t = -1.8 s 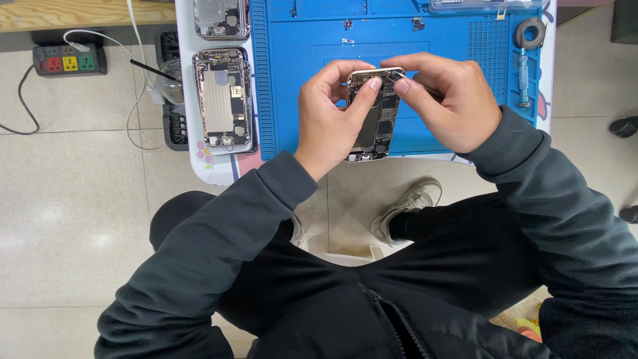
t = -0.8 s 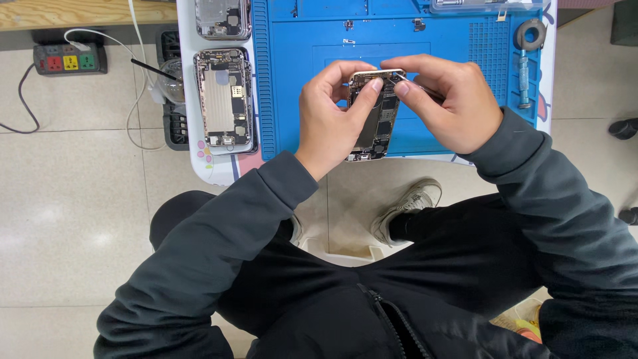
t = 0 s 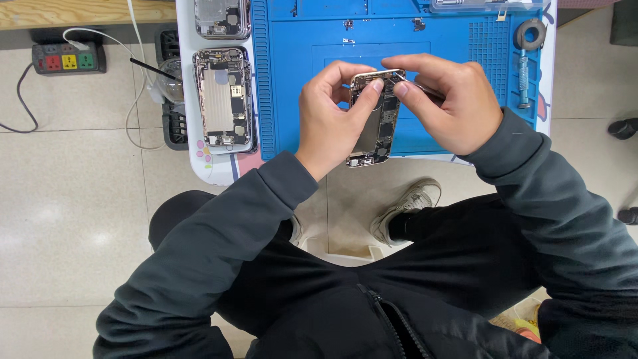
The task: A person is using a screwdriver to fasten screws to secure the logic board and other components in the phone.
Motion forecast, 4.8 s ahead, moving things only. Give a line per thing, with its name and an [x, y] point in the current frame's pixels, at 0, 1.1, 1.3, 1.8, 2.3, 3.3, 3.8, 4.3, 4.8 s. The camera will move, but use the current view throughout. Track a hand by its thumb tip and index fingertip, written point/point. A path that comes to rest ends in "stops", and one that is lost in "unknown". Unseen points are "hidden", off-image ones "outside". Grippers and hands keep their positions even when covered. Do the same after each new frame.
curved metal tweezers: [431, 93] [421, 98] [422, 100] [430, 96] [440, 77] [422, 73] [408, 71] [448, 44] [463, 61]
left hand: [377, 81]/[376, 75] [376, 80]/[374, 74] [376, 81]/[374, 76] [377, 79]/[377, 70] [373, 77]/[372, 69] [382, 125]/[371, 78] stops
right hand: [398, 87]/[386, 63] [396, 88]/[385, 54] [396, 89]/[385, 57] [402, 82]/[387, 61] [399, 81]/[402, 77] [394, 74]/[407, 91] [395, 74]/[415, 88] [439, 41]/[442, 41] [447, 56]/[455, 53]

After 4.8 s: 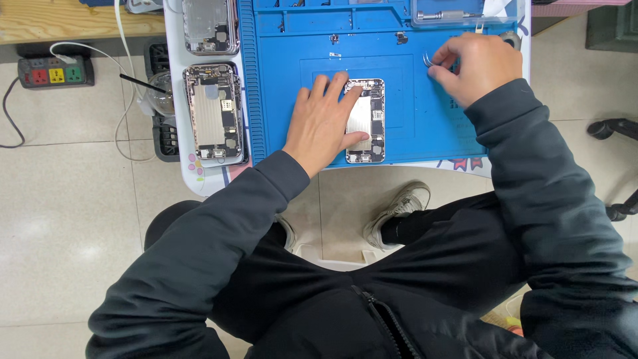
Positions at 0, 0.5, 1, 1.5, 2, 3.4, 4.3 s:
opened phone with exposed logic board: [365, 121] [365, 121] [366, 121] [366, 120] [377, 115] stops
curved metal tweezers: [445, 72] [470, 72] stops
light blue precision screwdriver: [500, 84] [500, 84] [504, 80] [523, 45] [559, 53] [592, 42] outside
left hand: [368, 136]/[355, 91] [368, 135]/[355, 90] [368, 133]/[354, 91] [368, 128]/[357, 87] [357, 28]/[366, 35] [379, 20]/[369, 43] [378, 37]/[375, 43]
right hand: [430, 67]/[438, 64] [501, 53]/[522, 60] [503, 70]/[516, 80] [498, 32]/[508, 26] [475, 47]/[485, 40] [477, 55]/[480, 43] [530, 32]/[532, 32]

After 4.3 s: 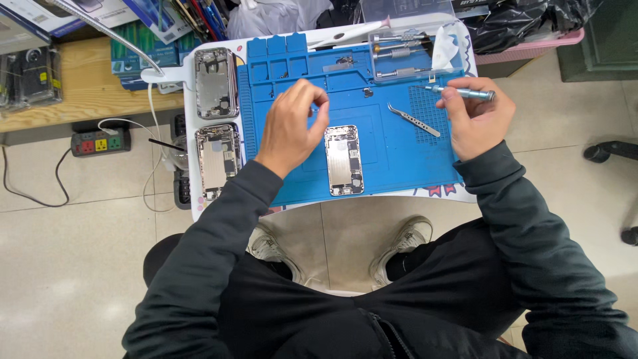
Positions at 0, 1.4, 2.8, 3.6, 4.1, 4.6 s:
light blue precision screwdriver: [463, 93] [401, 68] [403, 88] [381, 89] [390, 90] [404, 111]
left hand: [325, 103]/[324, 108] [309, 93]/[310, 100] [307, 112]/[313, 118] [307, 119]/[314, 119] [322, 117]/[329, 115] [336, 127]/[343, 123]
right hand: [445, 86]/[449, 84] [376, 63]/[372, 66] [383, 82]/[376, 90] [354, 86]/[353, 92] [361, 87]/[358, 93] [371, 111]/[374, 113]

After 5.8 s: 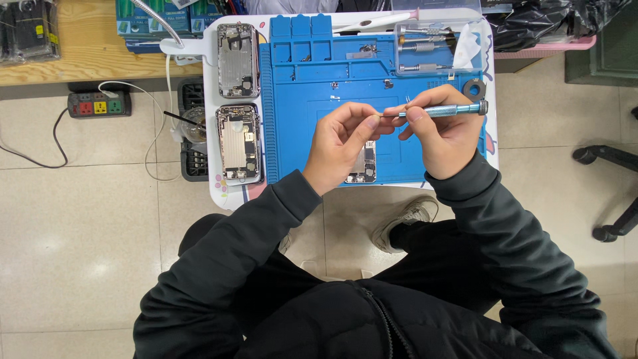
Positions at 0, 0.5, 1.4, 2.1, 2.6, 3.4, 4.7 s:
light blue precision screwdriver: [439, 111] [441, 110] [439, 109] [437, 110] [447, 94] [389, 107] [383, 107]
left hand: [378, 119]/[382, 116] [378, 117]/[383, 112] [375, 115]/[380, 114] [375, 116]/[380, 115] [366, 141]/[359, 134] [372, 170]/[360, 136] [373, 169]/[360, 135]
right hand: [408, 107]/[409, 111] [411, 106]/[410, 110] [409, 105]/[409, 108] [408, 105]/[408, 108] [421, 86]/[421, 90] [369, 108]/[371, 112] [365, 109]/[370, 113]

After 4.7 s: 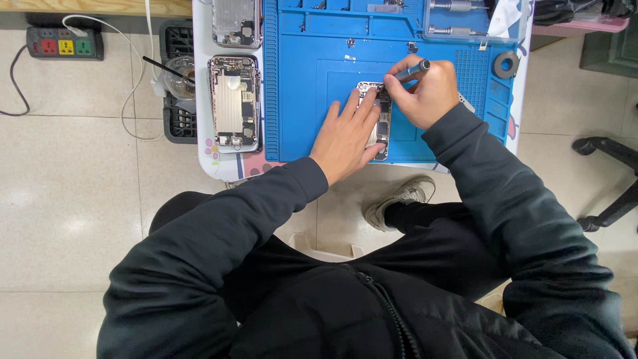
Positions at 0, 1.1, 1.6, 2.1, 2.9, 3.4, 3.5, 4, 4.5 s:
light blue precision screwdriver: [407, 73] [405, 74] [404, 71] [404, 64] [399, 70] [400, 70] [399, 70] stops
right hand: [386, 74]/[390, 80] [383, 77]/[388, 78] [382, 76]/[386, 74] [384, 74]/[407, 48] [388, 64]/[395, 58] [395, 65]/[394, 59] [387, 64]/[391, 59] [386, 62]/[391, 59] [385, 67]/[395, 64]

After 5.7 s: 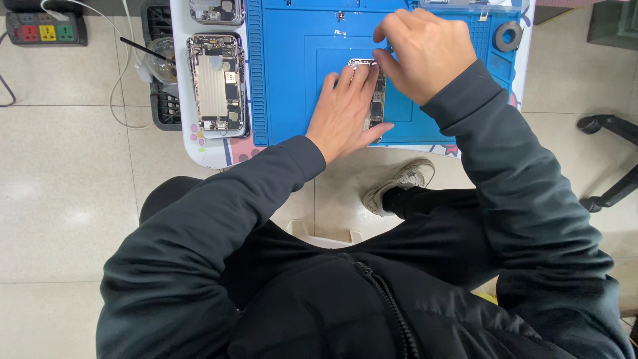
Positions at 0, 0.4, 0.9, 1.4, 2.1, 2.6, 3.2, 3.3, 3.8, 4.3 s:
light blue precision screwdriver: [388, 48] [385, 48] [385, 53] [382, 58] [387, 50] [376, 45] [386, 45] [396, 43] [456, 39] [461, 23]
right hand: [375, 45]/[385, 37] [379, 42]/[381, 38] [387, 51]/[379, 43] [388, 51]/[379, 50] [393, 52]/[382, 45] [374, 31]/[375, 31] [379, 34]/[386, 37] [385, 34]/[391, 34] [446, 37]/[451, 32] [486, 5]/[462, 18]

